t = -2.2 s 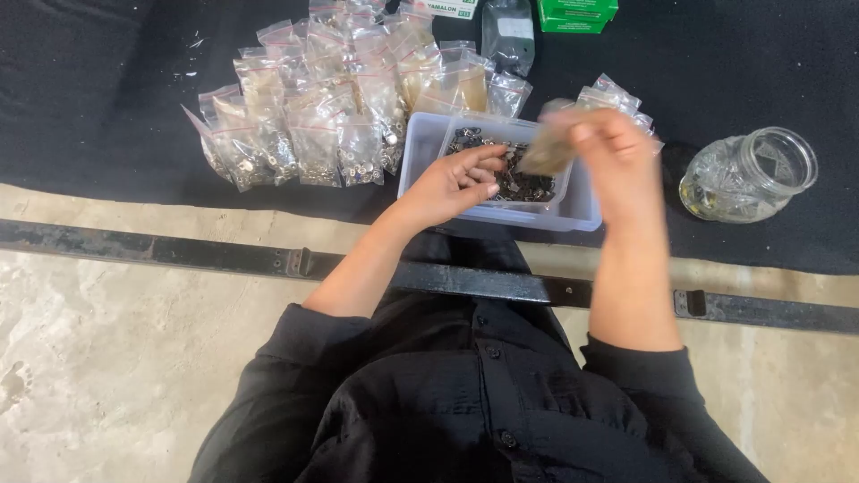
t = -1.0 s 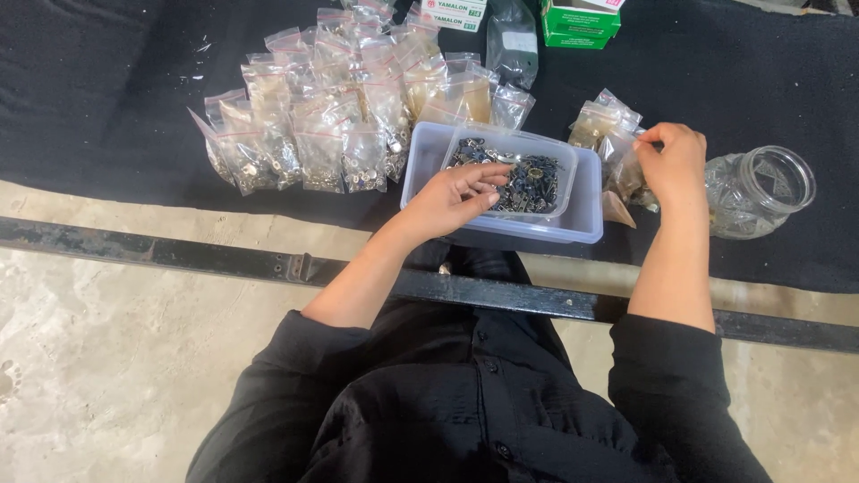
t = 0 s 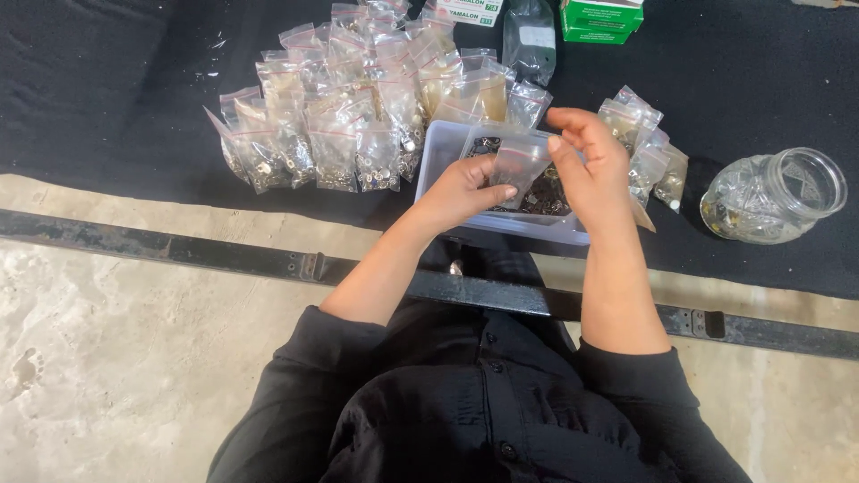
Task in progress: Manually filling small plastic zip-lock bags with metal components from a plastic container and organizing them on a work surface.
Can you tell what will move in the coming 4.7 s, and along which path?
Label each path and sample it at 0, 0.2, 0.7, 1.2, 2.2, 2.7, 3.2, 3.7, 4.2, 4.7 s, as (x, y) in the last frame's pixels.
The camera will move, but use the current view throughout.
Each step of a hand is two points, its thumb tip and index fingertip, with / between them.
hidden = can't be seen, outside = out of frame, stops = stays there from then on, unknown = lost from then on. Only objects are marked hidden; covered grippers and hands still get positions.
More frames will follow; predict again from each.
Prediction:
clear zip-lock bag of dark metal parts: (518, 166) (517, 178) (520, 186) (512, 188) (518, 199) (529, 199) (530, 199) (519, 184) stops
left hand: (516, 190)/(525, 167) (515, 191)/(520, 164) (519, 189)/(529, 173) (513, 183)/(515, 183) (520, 207)/(545, 187) (527, 215)/(550, 191) (524, 211)/(545, 188) (516, 188)/(521, 197) (509, 181)/(527, 170) (515, 185)/(532, 170)
right hand: (553, 138)/(551, 124) (545, 158)/(548, 140) (535, 169)/(542, 169) (540, 181)/(548, 160) (533, 199)/(517, 200) (542, 213)/(543, 204) (551, 203)/(555, 198) (538, 172)/(535, 171) (539, 192)/(526, 174) (545, 173)/(542, 176)

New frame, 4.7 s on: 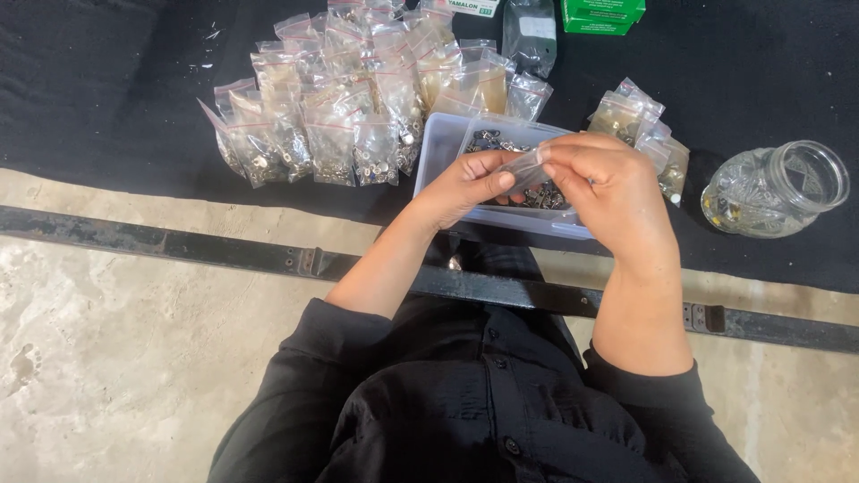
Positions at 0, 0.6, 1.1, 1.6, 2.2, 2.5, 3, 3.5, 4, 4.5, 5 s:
clear zip-lock bag of dark metal parts: (521, 172) (506, 175) (492, 149) (493, 149) (508, 166) (508, 169) (500, 153) (500, 152) (511, 165) (505, 169) (487, 147)
left hand: (515, 178)/(532, 163) (508, 165)/(528, 157) (487, 140)/(498, 118) (494, 141)/(503, 119) (519, 160)/(530, 145) (522, 162)/(531, 146) (498, 140)/(511, 124) (496, 140)/(510, 124) (509, 163)/(531, 147) (509, 163)/(528, 147) (466, 126)/(490, 110)
right hand: (545, 165)/(542, 168) (555, 155)/(548, 132) (533, 188)/(532, 168) (531, 176)/(527, 164) (552, 134)/(563, 126) (531, 143)/(535, 136) (531, 176)/(532, 165) (538, 152)/(534, 153) (569, 136)/(565, 137) (533, 147)/(521, 146) (539, 163)/(537, 155)

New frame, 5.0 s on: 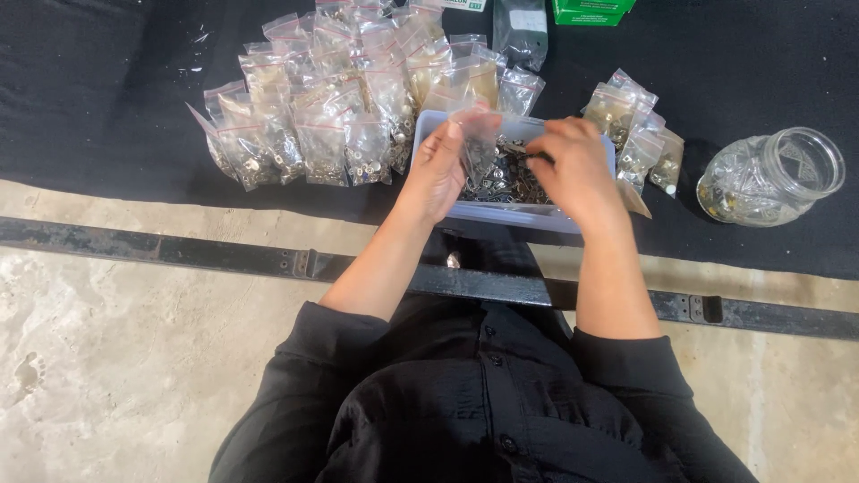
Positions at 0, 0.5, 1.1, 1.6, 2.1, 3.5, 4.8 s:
clear zip-lock bag of dark metal parts: (478, 145) (468, 137) (495, 107) (509, 131) (503, 157) (497, 169) (490, 181)
left hand: (456, 124)/(479, 107) (443, 119)/(467, 99) (481, 97)/(496, 78) (509, 136)/(526, 123) (507, 152)/(525, 144) (502, 201)/(504, 162) (490, 202)/(493, 156)
right hand: (532, 159)/(530, 150) (489, 155)/(484, 148) (512, 130)/(510, 131) (575, 97)/(563, 106) (523, 160)/(520, 145) (537, 197)/(535, 190) (543, 156)/(548, 156)

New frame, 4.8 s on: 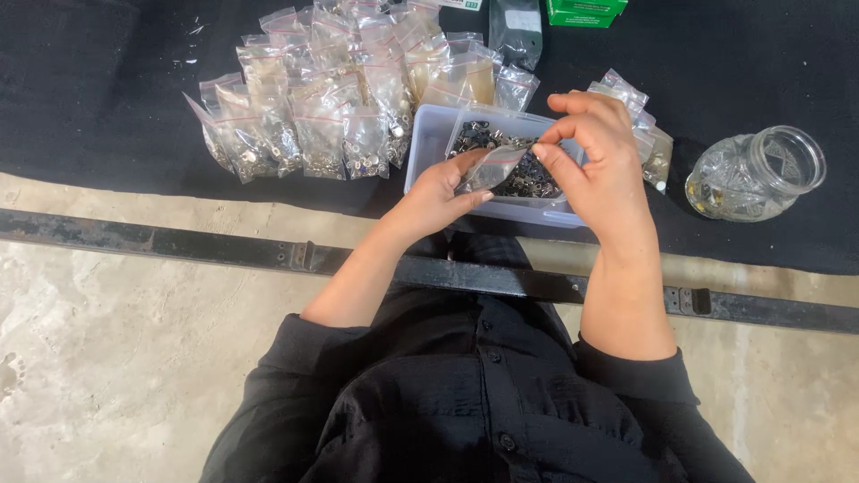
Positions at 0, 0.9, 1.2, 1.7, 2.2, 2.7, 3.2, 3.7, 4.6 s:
clear zip-lock bag of dark metal parts: (491, 169) (486, 168) (492, 173) (687, 94) (636, 132) (639, 123) stops
small zip-lock bag of brassy parts: (603, 106) (603, 106) (603, 106) (603, 106) (603, 106) (596, 108) (624, 77) (590, 100) (594, 105)
right hand: (541, 146)/(546, 146) (520, 152)/(517, 149) (496, 179)/(494, 168) (698, 98)/(693, 94) (625, 133)/(623, 125) (615, 96)/(617, 95) (642, 64)/(643, 69) (628, 66)/(633, 64) (627, 104)/(635, 96)

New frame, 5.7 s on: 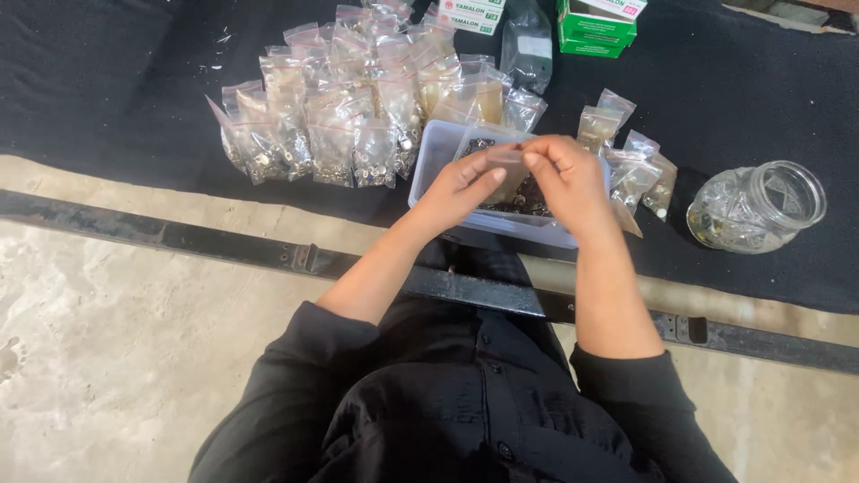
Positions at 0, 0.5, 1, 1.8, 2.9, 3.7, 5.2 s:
brown-tinted zip-lock bag: (502, 177) (508, 181) (507, 193) (509, 192) (479, 148) (483, 149) (502, 164)
left hand: (502, 167)/(517, 145) (506, 174)/(510, 173) (513, 190)/(522, 178) (517, 216)/(529, 180) (498, 176)/(493, 157) (497, 173)/(490, 156) (484, 155)/(509, 153)
right hand: (530, 153)/(522, 154) (530, 178)/(536, 158) (518, 197)/(522, 197) (527, 198)/(527, 194) (542, 171)/(534, 167) (531, 168)/(526, 159) (569, 142)/(567, 143)

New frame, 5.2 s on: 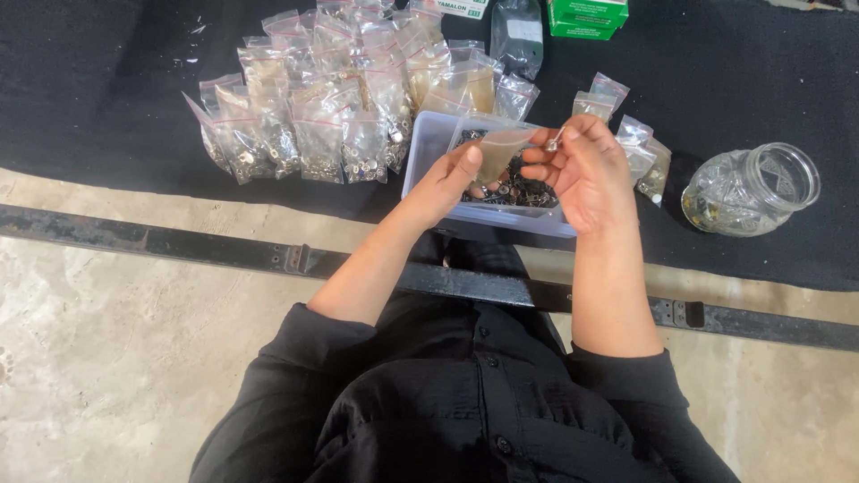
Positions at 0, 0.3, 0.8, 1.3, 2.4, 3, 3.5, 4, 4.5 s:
small metal component: (553, 142) (537, 156) (522, 137) hidden hidden hidden hidden hidden hidden
left hand: (480, 148)/(505, 144) (496, 160)/(510, 154) (493, 166)/(473, 180) (489, 158)/(499, 163) (493, 156)/(507, 154) (493, 170)/(507, 162) (479, 162)/(507, 144) (481, 154)/(498, 148) (484, 161)/(507, 154)
right hand: (566, 130)/(564, 132) (544, 144)/(547, 141) (531, 131)/(535, 126) (539, 133)/(527, 132) (548, 162)/(551, 159) (535, 137)/(545, 134) (547, 145)/(543, 143) (538, 195)/(527, 187) (555, 150)/(552, 152)

